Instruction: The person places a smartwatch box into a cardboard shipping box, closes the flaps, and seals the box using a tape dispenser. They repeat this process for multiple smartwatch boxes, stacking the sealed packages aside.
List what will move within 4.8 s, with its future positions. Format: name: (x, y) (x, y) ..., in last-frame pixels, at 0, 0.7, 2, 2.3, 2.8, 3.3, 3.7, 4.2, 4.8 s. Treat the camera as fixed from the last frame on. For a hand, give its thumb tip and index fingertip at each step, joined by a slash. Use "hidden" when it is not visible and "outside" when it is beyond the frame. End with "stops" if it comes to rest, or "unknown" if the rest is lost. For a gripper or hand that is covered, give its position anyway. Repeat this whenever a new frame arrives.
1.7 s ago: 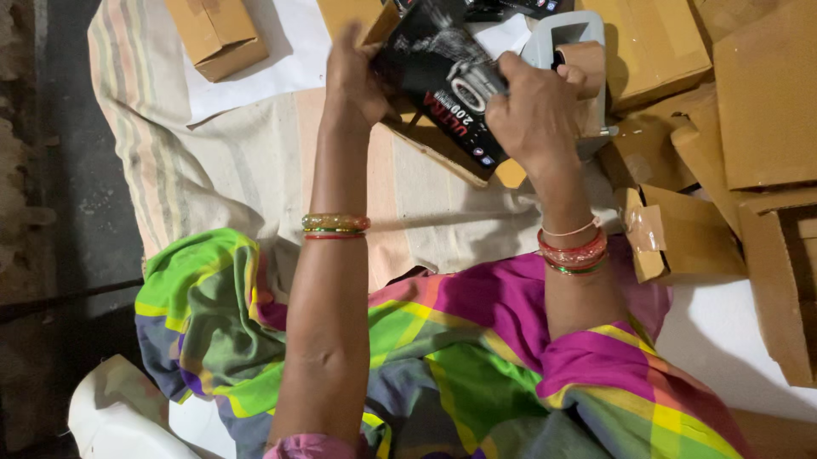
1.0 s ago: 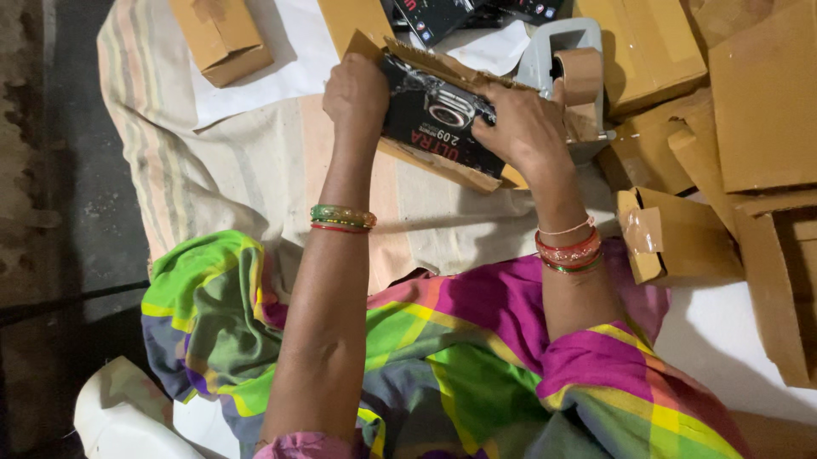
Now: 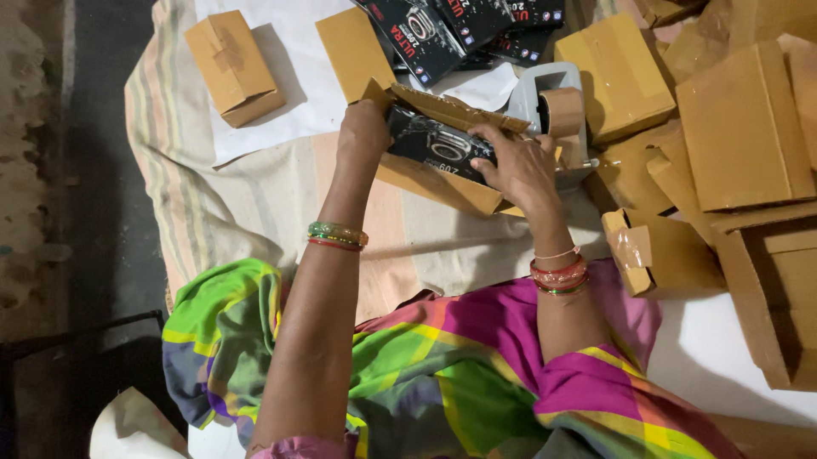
black smartwatch box: (442, 144) (449, 159) (450, 155) (451, 155) (446, 155) (451, 147) (454, 139) (455, 143) (445, 137)
left hand: (386, 134)/(378, 122) (406, 141)/(408, 138) (421, 150)/(413, 128) (401, 136)/(380, 113) (410, 153)/(389, 99) (422, 153)/(400, 118) (402, 118)/(395, 82) (417, 163)/(410, 100) (401, 148)/(378, 127)
right hand: (472, 165)/(474, 133) (486, 168)/(470, 141) (499, 138)/(502, 129) (500, 140)/(502, 122) (478, 159)/(488, 114) (510, 130)/(527, 115) (525, 142)/(534, 123) (512, 150)/(527, 122) (499, 155)/(509, 132)

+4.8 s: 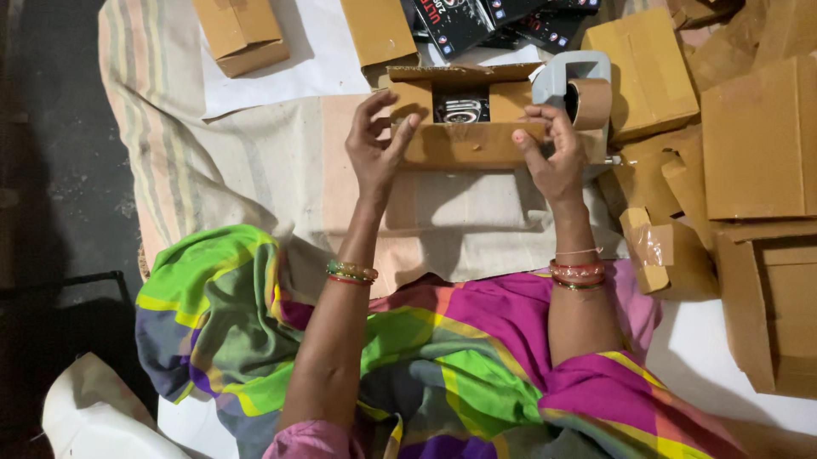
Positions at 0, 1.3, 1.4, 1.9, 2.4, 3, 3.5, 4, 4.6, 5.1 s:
brown cardboard shipping box: (462, 124) (456, 117) (457, 117) (459, 112) (449, 112) (451, 114) (447, 123) stops
left hand: (414, 116)/(390, 90) (407, 112)/(406, 102) (409, 109)/(410, 101) (430, 119)/(430, 106) (439, 108)/(416, 99) (445, 138)/(389, 91) (435, 144)/(371, 108) (423, 139)/(413, 108) (483, 173)/(457, 122) (485, 167)/(466, 121)
right hand: (518, 134)/(530, 110) (510, 116)/(503, 100) (511, 117)/(504, 110) (472, 102)/(501, 106) (458, 111)/(509, 80) (466, 153)/(499, 70) (475, 190)/(493, 83) (473, 186)/(478, 100) (486, 177)/(472, 126) (496, 183)/(491, 149)

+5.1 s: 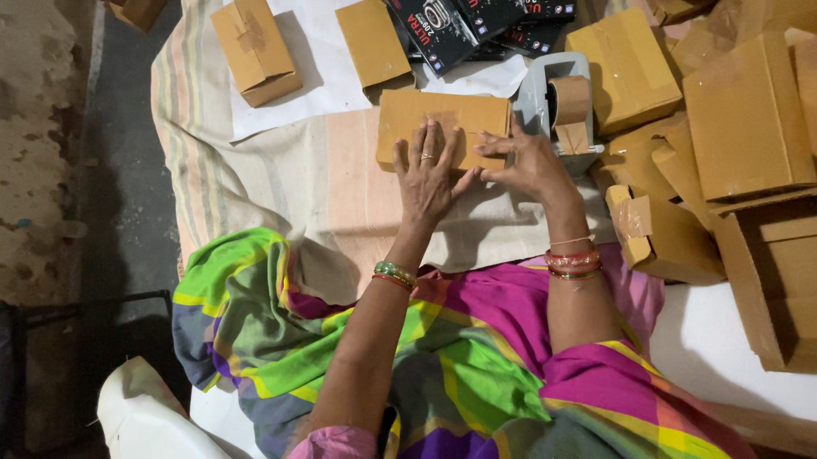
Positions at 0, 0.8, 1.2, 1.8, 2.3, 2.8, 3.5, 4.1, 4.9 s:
strip of brown tape: hidden hidden (571, 137) (570, 140) (578, 153) (573, 166) (579, 161) (577, 164) (535, 139)
left hand: (476, 168)/(455, 127) (496, 183)/(455, 108) (499, 178)/(484, 90) (508, 169)/(480, 88) (506, 169)/(479, 87) (504, 170)/(478, 88) (488, 177)/(461, 88) (496, 174)/(466, 86) (489, 175)/(453, 86)
right hand: (487, 181)/(480, 150) (530, 172)/(587, 115) (546, 140)/(582, 144) (588, 132)/(580, 143) (589, 150)/(589, 154) (575, 165)/(571, 165) (584, 157)/(587, 163) (582, 162)/(579, 164) (539, 140)/(545, 135)

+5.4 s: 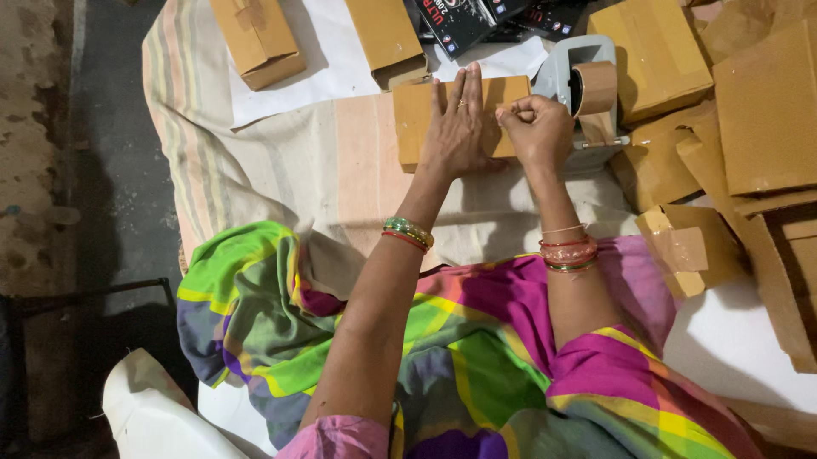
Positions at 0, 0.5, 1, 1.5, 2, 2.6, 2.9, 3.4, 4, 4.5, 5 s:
brown cardboard shipping box: (461, 122) (459, 120) (462, 123) (463, 127) (469, 129) (473, 83) (475, 119) (461, 131) stops
left hand: (505, 168)/(480, 77) (504, 160)/(469, 76) (509, 171)/(475, 74) (497, 139)/(476, 68) (501, 156)/(512, 101) (476, 116)/(449, 93) (432, 125)/(421, 112) (440, 155)/(429, 108) (464, 92)/(417, 56) (484, 127)/(403, 68) (464, 129)/(398, 68)
right hand: (501, 113)/(512, 112) (500, 106)/(585, 58) (524, 96)/(570, 77) (498, 110)/(553, 78) (524, 102)/(547, 89) (566, 102)/(566, 72) (514, 131)/(533, 86) (475, 145)/(484, 111) (449, 165)/(478, 106) (493, 124)/(531, 87) (473, 147)/(520, 119)

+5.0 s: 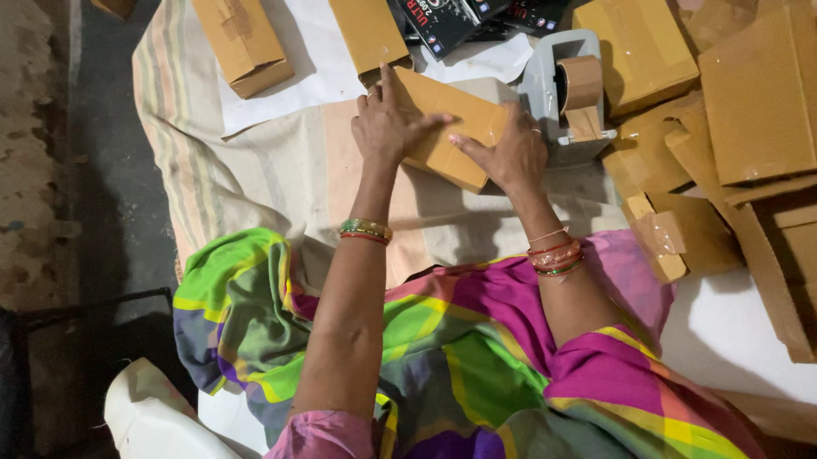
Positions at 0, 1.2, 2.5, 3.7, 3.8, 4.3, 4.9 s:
brown cardboard shipping box: (442, 128) (436, 130) (259, 9) (309, 31) (309, 31) (295, 35) (209, 30)
black smartwatch box (outer lid): (439, 20) (439, 20) (439, 20) (498, 80) (496, 85) (483, 85) (484, 88)
left hand: (449, 125)/(381, 66) (401, 122)/(373, 97) (271, 30)/(228, 48) (456, 114)/(447, 116) (379, 81)/(360, 83) (285, 51)/(295, 63) (188, 43)/(195, 72)
right hand: (457, 142)/(503, 112) (492, 115)/(510, 96) (481, 114)/(505, 90) (506, 105)/(515, 86) (501, 106)/(512, 84) (490, 110)/(503, 83) (492, 109)/(505, 83)

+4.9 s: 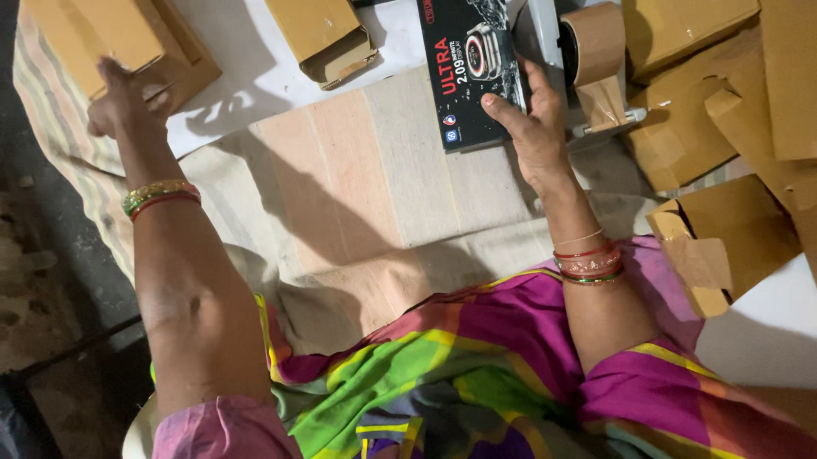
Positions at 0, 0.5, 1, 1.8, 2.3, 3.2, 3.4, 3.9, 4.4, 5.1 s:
brown cardboard shipping box: (108, 38) (156, 96) stops
black smartwatch box (outer lid): (472, 66) (451, 84) (449, 75) (446, 92) (445, 95) (531, 72) (520, 82) (528, 86) stops
white smartwatch tray with orange strap: hidden hidden hidden hidden hidden (446, 107) (424, 119) (418, 117) (417, 118) (328, 136)
left hand: (94, 53)/(117, 86) (292, 68)/(288, 59) (407, 111)/(404, 89) (411, 111)/(414, 97) (412, 112)/(413, 99) (410, 113)/(377, 74) (389, 118)/(360, 80) (382, 111)/(360, 80) (380, 113)/(357, 81) (314, 126)/(364, 89)
right hand: (486, 98)/(498, 57) (474, 119)/(477, 83) (445, 156)/(493, 76) (451, 158)/(463, 94) (452, 159)/(463, 95) (486, 121)/(481, 82) (531, 84)/(527, 85) (542, 86)/(530, 76) (541, 89)/(526, 80) (537, 93)/(520, 75)

